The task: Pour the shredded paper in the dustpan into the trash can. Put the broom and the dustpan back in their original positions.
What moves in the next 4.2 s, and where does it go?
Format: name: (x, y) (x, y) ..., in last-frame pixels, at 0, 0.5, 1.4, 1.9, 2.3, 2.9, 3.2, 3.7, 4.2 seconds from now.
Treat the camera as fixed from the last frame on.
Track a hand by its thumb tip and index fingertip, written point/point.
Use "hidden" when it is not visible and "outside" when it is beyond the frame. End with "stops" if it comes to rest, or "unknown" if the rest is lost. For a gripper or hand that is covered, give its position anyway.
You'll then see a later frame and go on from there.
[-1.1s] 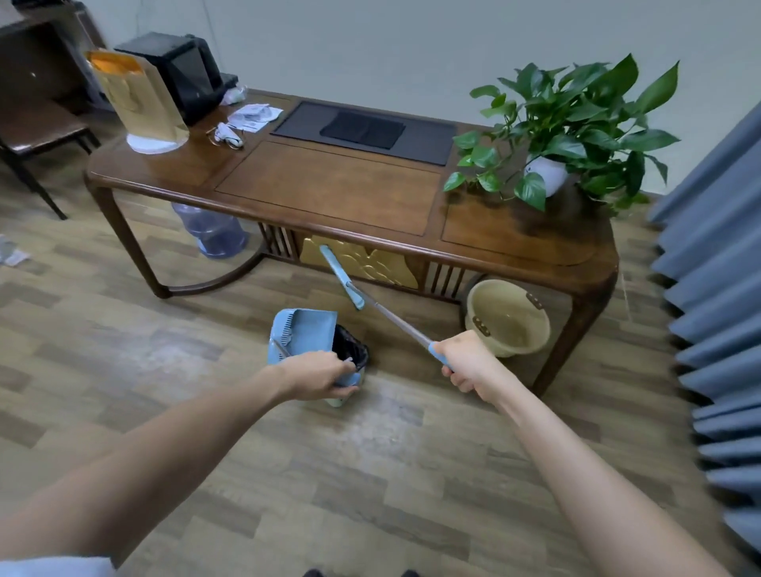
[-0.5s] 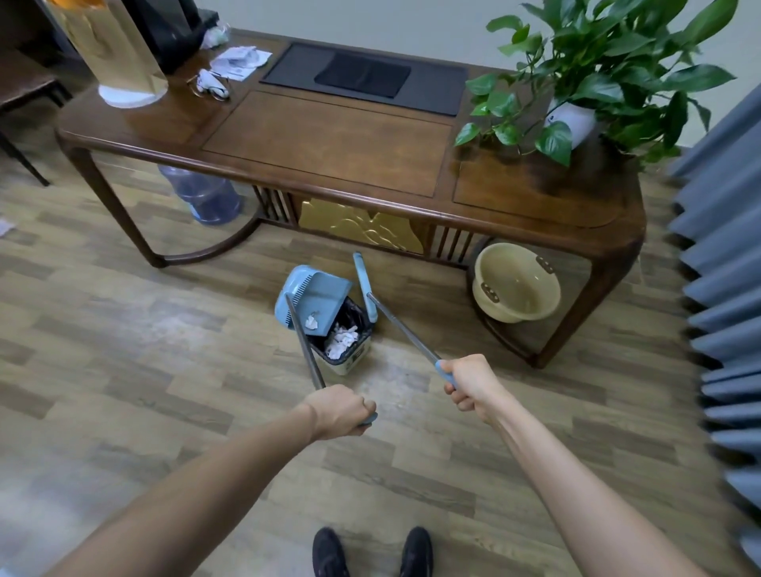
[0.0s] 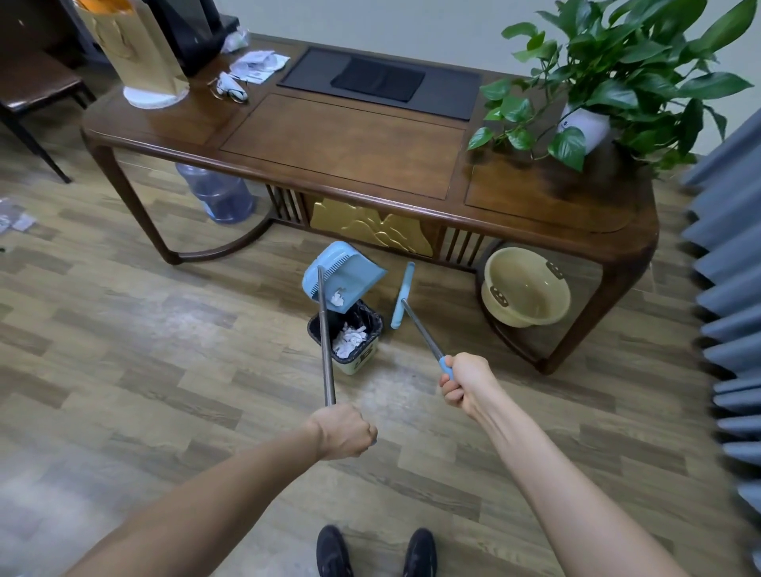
blue long-handled dustpan: (339, 278) (332, 311) (327, 318) (388, 426) (501, 472) (660, 513) (733, 549) outside outside
blue broom with metal handle: (416, 321) (395, 322) (408, 302) (528, 326) (668, 363) outside outside outside outside
white shredded paper: (338, 297) (350, 348) (350, 348) (350, 348) hidden hidden hidden hidden hidden
left hand: (360, 434)/(358, 424) (345, 441)/(342, 426) (325, 205)/(316, 231) (482, 229)/(425, 210) (691, 247)/(566, 193) outside outside outside outside
right hand: (458, 372)/(443, 366) (432, 377)/(425, 379) (433, 303)/(426, 300) (509, 156)/(518, 165) outside outside outside outside outside

